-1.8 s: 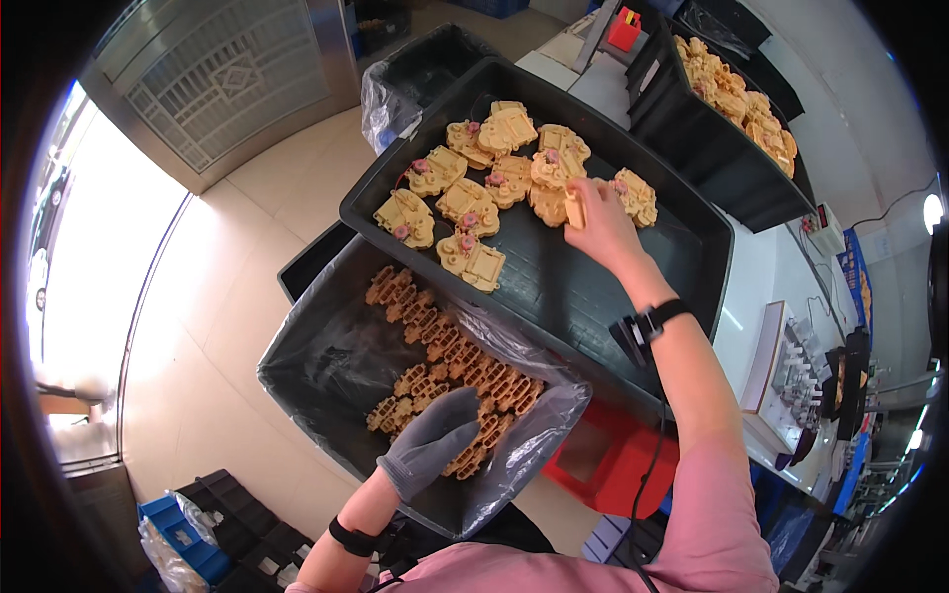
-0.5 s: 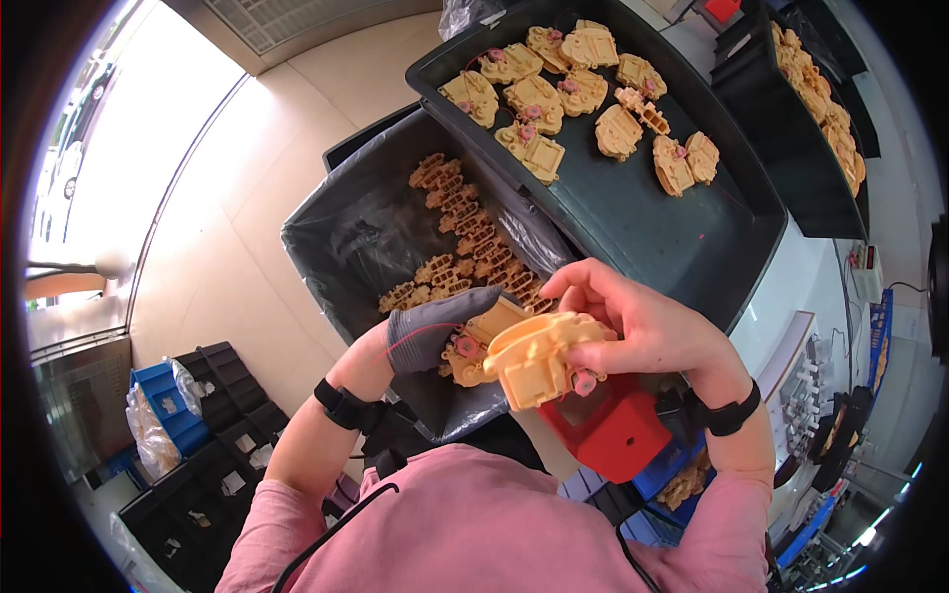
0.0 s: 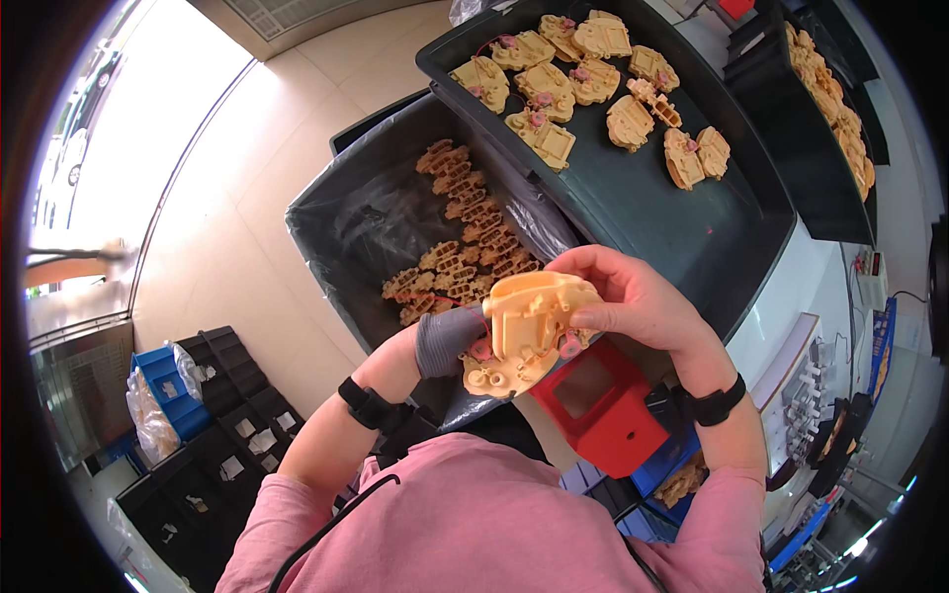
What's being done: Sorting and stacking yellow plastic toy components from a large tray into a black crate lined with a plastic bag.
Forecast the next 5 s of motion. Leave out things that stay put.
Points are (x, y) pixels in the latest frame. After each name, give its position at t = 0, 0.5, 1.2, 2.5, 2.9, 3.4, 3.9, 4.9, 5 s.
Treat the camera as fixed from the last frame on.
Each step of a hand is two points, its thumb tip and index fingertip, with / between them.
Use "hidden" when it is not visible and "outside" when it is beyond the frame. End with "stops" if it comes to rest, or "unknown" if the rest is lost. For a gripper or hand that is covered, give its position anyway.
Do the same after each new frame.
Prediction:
yellow plastic toy component: (497, 372) (480, 396) hidden (451, 339) (469, 348) (470, 278) (451, 293) (377, 316) (388, 314)
yellow plastic toy component: (537, 316) (507, 362) (481, 366) (407, 323) (428, 321) (430, 265) (416, 278) (343, 307) (353, 301)
yellow plastic toy component: (682, 157) (682, 157) (682, 157) (559, 379) (523, 373) (503, 254) (478, 277) (406, 302) (419, 300)
yellow plastic toy component: (541, 138) (541, 138) (541, 138) (541, 138) (541, 138) (541, 138) (541, 138) (545, 315) (548, 324)
left hand: (514, 316)/(542, 315) (503, 298)/(535, 336) (493, 342)/(519, 338) (384, 303)/(474, 282) (428, 290)/(499, 282) (414, 250)/(459, 235) (398, 260)/(451, 245) (324, 294)/(377, 272) (335, 279)/(387, 264)
right hand: (570, 317)/(555, 283) (552, 383)/(526, 367) (530, 380)/(501, 372) (595, 378)/(552, 348) (578, 356)/(538, 325) (495, 306)/(524, 293) (482, 326)/(508, 299) (582, 286)/(581, 252) (562, 304)/(564, 275)

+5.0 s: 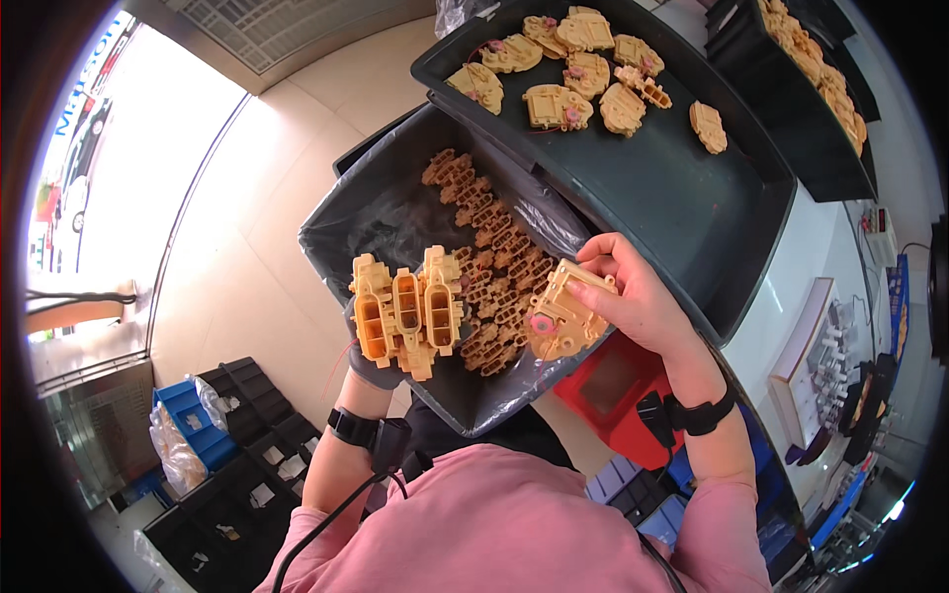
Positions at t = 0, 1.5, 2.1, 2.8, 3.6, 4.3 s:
yellow plastic toy component: (409, 319) (407, 228) (435, 246) (435, 241) hidden hidden
yellow plastic toy component: (374, 308) (397, 213) (425, 236) (428, 224) hidden hidden
yellow plastic toy component: (439, 301) (414, 236) (445, 244) (443, 239) hidden hidden
yellow plastic toy component: (568, 311) (429, 246) (457, 253) (452, 248) hidden hidden
yellow plastic toy component: (556, 107) (556, 107) (556, 107) (556, 107) (572, 121) (456, 249)
left hand: (354, 289)/(404, 270) (395, 204)/(405, 210) (416, 226)/(419, 228) (435, 230)/(427, 220) (435, 241)/(451, 216) (453, 230)/(477, 232)
right hand: (579, 288)/(578, 261) (425, 239)/(441, 242) (448, 240)/(469, 243) (463, 264)/(464, 249) (590, 143)/(585, 98) (621, 138)/(645, 105)

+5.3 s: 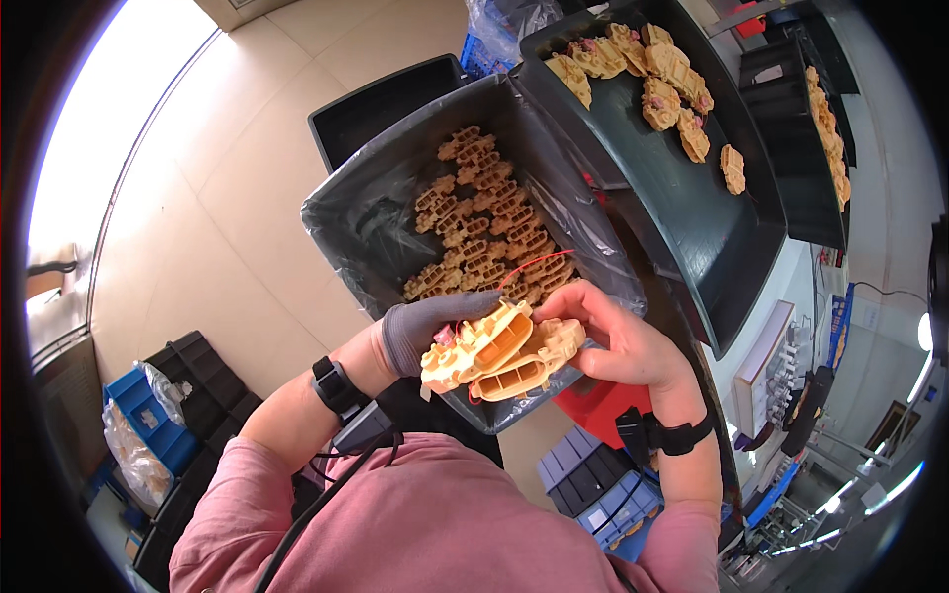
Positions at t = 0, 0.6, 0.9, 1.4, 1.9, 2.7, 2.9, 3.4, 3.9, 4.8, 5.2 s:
yellow plastic toy component: (476, 347) (441, 312) (409, 262) (393, 186) (417, 180) (414, 176) (414, 176) (414, 176) (414, 176) hidden hidden
yellow plastic toy component: (529, 363) (463, 281) (418, 236) (414, 175) hidden hidden hidden hidden hidden hidden hidden
yellow plastic toy component: (569, 79) (569, 79) (569, 79) hidden hidden hidden hidden hidden hidden (620, 140) (665, 148)
yellow plastic toy component: (596, 56) (596, 56) (596, 56) hidden hidden hidden hidden hidden hidden (634, 122) (636, 136)
left hand: (483, 288)/(515, 317) (450, 282)/(440, 257) (413, 262)/(392, 229) (385, 259)/(390, 235) (386, 259)/(393, 238) (382, 257)/(388, 238) (383, 257)/(389, 238) (381, 257)/(387, 236) (384, 253)/(390, 237) (380, 253)/(383, 241) (435, 255)/(444, 225)
right hand: (578, 360)/(542, 320) (459, 323)/(478, 280) (417, 284)/(428, 243) (428, 189)/(401, 185) (450, 184)/(421, 176) (437, 207)/(433, 187) (435, 190)/(439, 166) (440, 185)/(441, 168) (458, 183)/(458, 164) (625, 174)/(630, 120) (662, 190)/(680, 148)

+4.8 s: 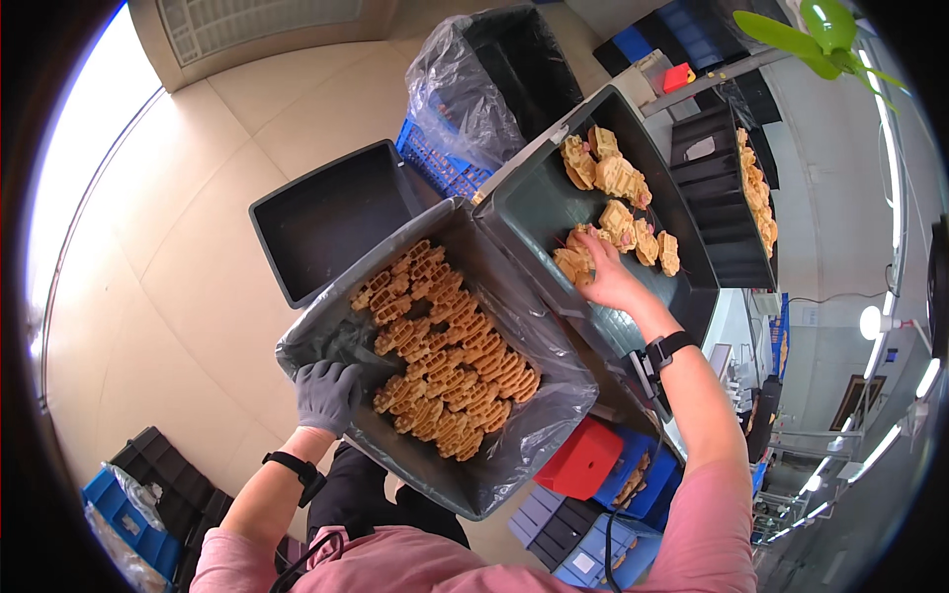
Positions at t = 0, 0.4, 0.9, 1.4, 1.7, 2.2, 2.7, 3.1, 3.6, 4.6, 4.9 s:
yellow plastic toy component: (574, 264) (615, 276) (508, 357) (459, 381) (435, 386) (474, 410) (471, 392) (391, 427) (395, 419) (442, 481) (339, 431)
yellow plastic toy component: (584, 239) (590, 261) (590, 261) (621, 267) (540, 396) (504, 372) (496, 379) (437, 419) (433, 401) (474, 478) (371, 410)
yellow plastic toy component: (617, 225) (617, 225) (617, 225) (617, 225) (617, 225) (617, 225) (617, 225) (622, 229) (634, 257) (520, 509) (433, 455)
left hand: (355, 382)/(356, 370) (415, 389)/(419, 361) (507, 355)/(507, 338) (438, 348)/(469, 359) (430, 349)/(463, 370) (462, 371)/(491, 377) (469, 370)/(472, 347) (406, 393)/(444, 390) (373, 377)/(413, 388) (441, 479)/(467, 464) (331, 397)/(371, 394)
right hand: (576, 287)/(579, 233) (613, 306)/(627, 262) (594, 326)/(599, 281) (620, 294)/(624, 262) (572, 410)/(570, 367) (496, 407)/(503, 388) (499, 419)/(493, 394) (620, 256)/(636, 228) (625, 270)/(632, 264) (508, 514)/(518, 493) (446, 481)/(454, 450)

